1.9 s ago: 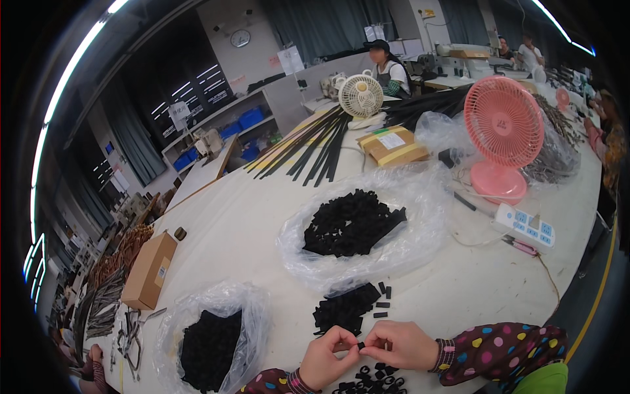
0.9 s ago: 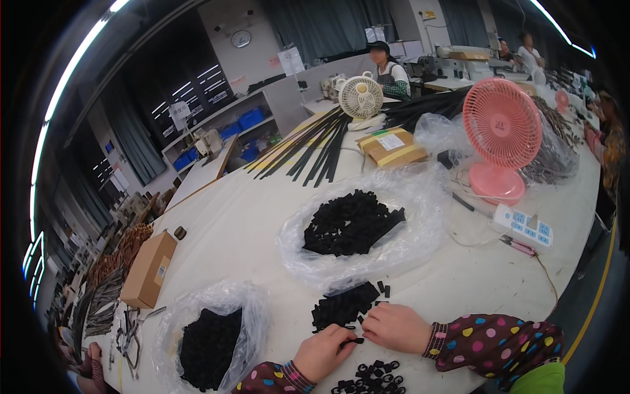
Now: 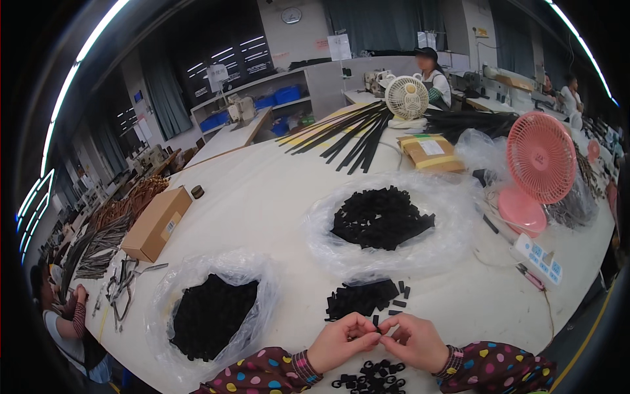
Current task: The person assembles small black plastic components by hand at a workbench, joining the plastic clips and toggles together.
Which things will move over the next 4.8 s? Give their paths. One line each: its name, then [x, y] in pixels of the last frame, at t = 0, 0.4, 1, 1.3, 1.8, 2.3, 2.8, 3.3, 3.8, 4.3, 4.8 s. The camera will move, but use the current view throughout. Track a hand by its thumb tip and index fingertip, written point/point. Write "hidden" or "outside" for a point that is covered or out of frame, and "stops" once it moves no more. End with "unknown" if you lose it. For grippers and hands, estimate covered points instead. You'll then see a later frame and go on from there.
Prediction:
small black loop piece: [380, 335] [389, 332] [377, 333] [379, 339] [381, 345] [375, 342] [376, 350] [372, 345] [372, 340] [385, 365] hidden
small black loop piece: [395, 312] [395, 312] [395, 312] [395, 312] [395, 312] [395, 312] [395, 312] [395, 312] [395, 312] [395, 312] [372, 334]
left hand: [374, 335]/[371, 331] [381, 338]/[383, 331] [366, 346]/[370, 340] [372, 345]/[370, 337] [375, 353]/[375, 349] [369, 349]/[367, 340] [364, 350]/[369, 344] [368, 349]/[362, 341] [366, 344]/[365, 334] [374, 365]/[381, 360] [362, 334]/[362, 325]
right hand: [382, 341]/[383, 330] [391, 336]/[397, 333] [381, 337]/[381, 334] [383, 345]/[385, 341] [384, 349]/[390, 343] [384, 343]/[388, 338] [384, 357]/[381, 348] [376, 355]/[381, 347] [377, 346]/[379, 339] [387, 321]/[387, 316] [389, 335]/[388, 324]

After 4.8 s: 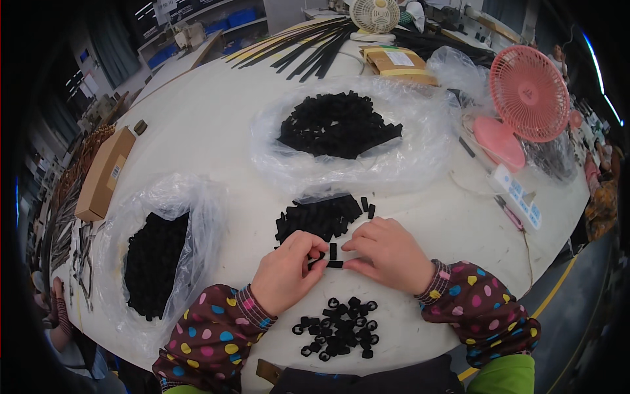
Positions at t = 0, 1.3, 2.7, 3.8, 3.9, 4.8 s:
small black loop piece: [335, 264] [336, 272] [339, 288] [341, 284] [344, 275] [334, 292]
left hand: [322, 264]/[321, 252] [327, 283]/[328, 274] [330, 295]/[329, 283] [337, 298]/[334, 291] [337, 284]/[332, 273] [316, 293]/[319, 285]
right hand: [355, 264]/[353, 251] [343, 276]/[346, 273] [348, 290]/[346, 294] [345, 293]/[355, 283] [349, 277]/[355, 269] [342, 297]/[336, 289]

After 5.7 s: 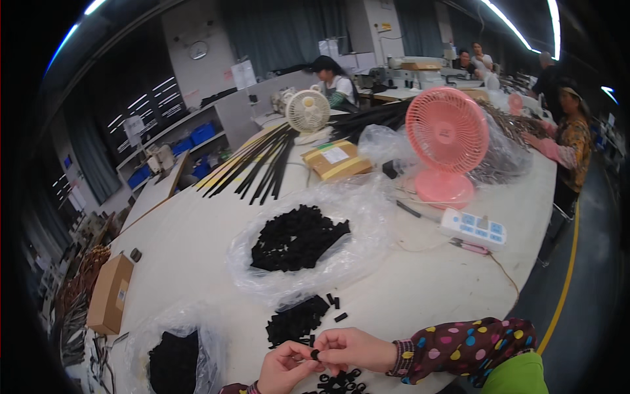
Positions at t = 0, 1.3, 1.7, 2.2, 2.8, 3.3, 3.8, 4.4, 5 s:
small black loop piece: hidden [334, 343] [315, 353] [314, 348] [317, 353] [311, 355] [320, 365] [317, 356] [316, 356]
left hand: [312, 363]/[307, 355] [331, 373]/[331, 362] [316, 358]/[307, 349] [314, 355]/[307, 342] [315, 358]/[310, 342] [309, 358]/[293, 345] [313, 360]/[318, 360] [319, 365]/[313, 358] [312, 362]/[308, 357]
right hand: [320, 357]/[319, 357] [332, 343]/[331, 337] [322, 355]/[316, 348] [323, 348]/[317, 343] [323, 350]/[318, 349] [320, 357]/[315, 355] [327, 365]/[328, 362] [326, 359]/[329, 356] [325, 358]/[323, 352]

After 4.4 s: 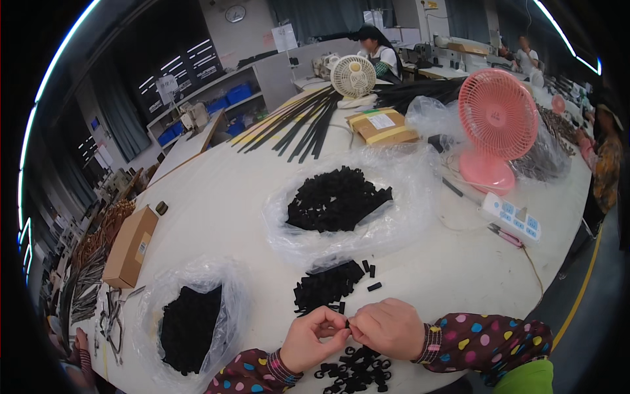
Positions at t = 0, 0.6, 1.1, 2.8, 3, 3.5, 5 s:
small black loop piece: [374, 287] [374, 287] [374, 287] [350, 310] [352, 315] [348, 316] [345, 323]
left hand: [347, 334]/[342, 327] [340, 330]/[337, 324] [341, 321]/[343, 315] [347, 320]/[339, 307] [347, 326]/[344, 316] [342, 323]/[341, 315] [342, 327]/[337, 317]
right hand: [356, 329]/[361, 326] [355, 327]/[354, 321] [356, 318]/[357, 316] [355, 309]/[355, 308] [355, 317]/[357, 318] [351, 323]/[354, 313] [353, 323]/[362, 318]

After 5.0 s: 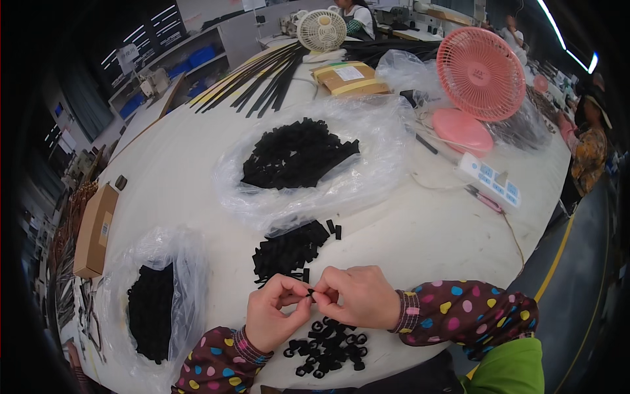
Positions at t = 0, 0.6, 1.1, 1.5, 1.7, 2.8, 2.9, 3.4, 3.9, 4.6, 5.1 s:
small black loop piece: [311, 295] [316, 303] [316, 297] [318, 296] [315, 296] [316, 296] [314, 294] [317, 302] [305, 300] [326, 318] hidden
small black loop piece: [338, 232] [338, 232] [338, 232] [338, 232] [338, 232] [338, 232] [338, 232] [338, 232] [338, 232] [337, 232] [324, 249]
left hand: [308, 300]/[302, 289] [306, 303]/[309, 297] [312, 301]/[304, 297] [311, 306]/[310, 295] [311, 306]/[305, 299] [313, 302]/[308, 293] [311, 302]/[307, 291] [311, 306]/[312, 297] [304, 299]/[299, 293] [320, 318]/[325, 311] [313, 296]/[309, 277]
right hand: [320, 295]/[330, 290] [325, 305]/[323, 300] [325, 305]/[328, 293] [323, 297]/[318, 294] [320, 299]/[319, 295] [319, 304]/[325, 297] [320, 302]/[326, 295] [322, 303]/[328, 304] [311, 305]/[316, 306] [345, 233]/[342, 224] [331, 256]/[334, 255]

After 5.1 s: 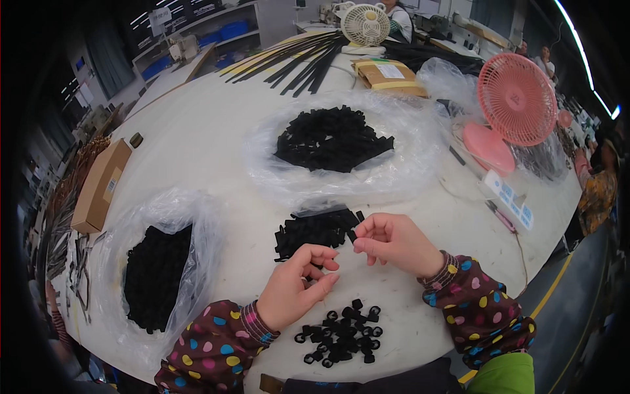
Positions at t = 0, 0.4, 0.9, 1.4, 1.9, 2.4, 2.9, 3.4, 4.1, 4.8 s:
small black loop piece: [352, 236] [334, 265] [327, 269] [327, 272] [337, 291] [340, 271] [334, 278] [335, 280] [329, 278] [335, 273]
left hand: [334, 282]/[333, 262] [325, 270]/[331, 263] [323, 272]/[325, 262] [317, 281]/[320, 279] [330, 280]/[334, 287] [335, 279]/[332, 272] [327, 284]/[323, 276] [324, 279]/[328, 272] [324, 278]/[317, 271] [327, 284]/[326, 272]
right hand: [359, 244]/[360, 244] [342, 266]/[336, 264] [337, 274]/[332, 267] [334, 280]/[334, 277] [343, 295]/[345, 292] [342, 275]/[352, 267] [342, 287]/[338, 278] [340, 281]/[338, 278] [333, 289]/[343, 278] [340, 275]/[334, 275]

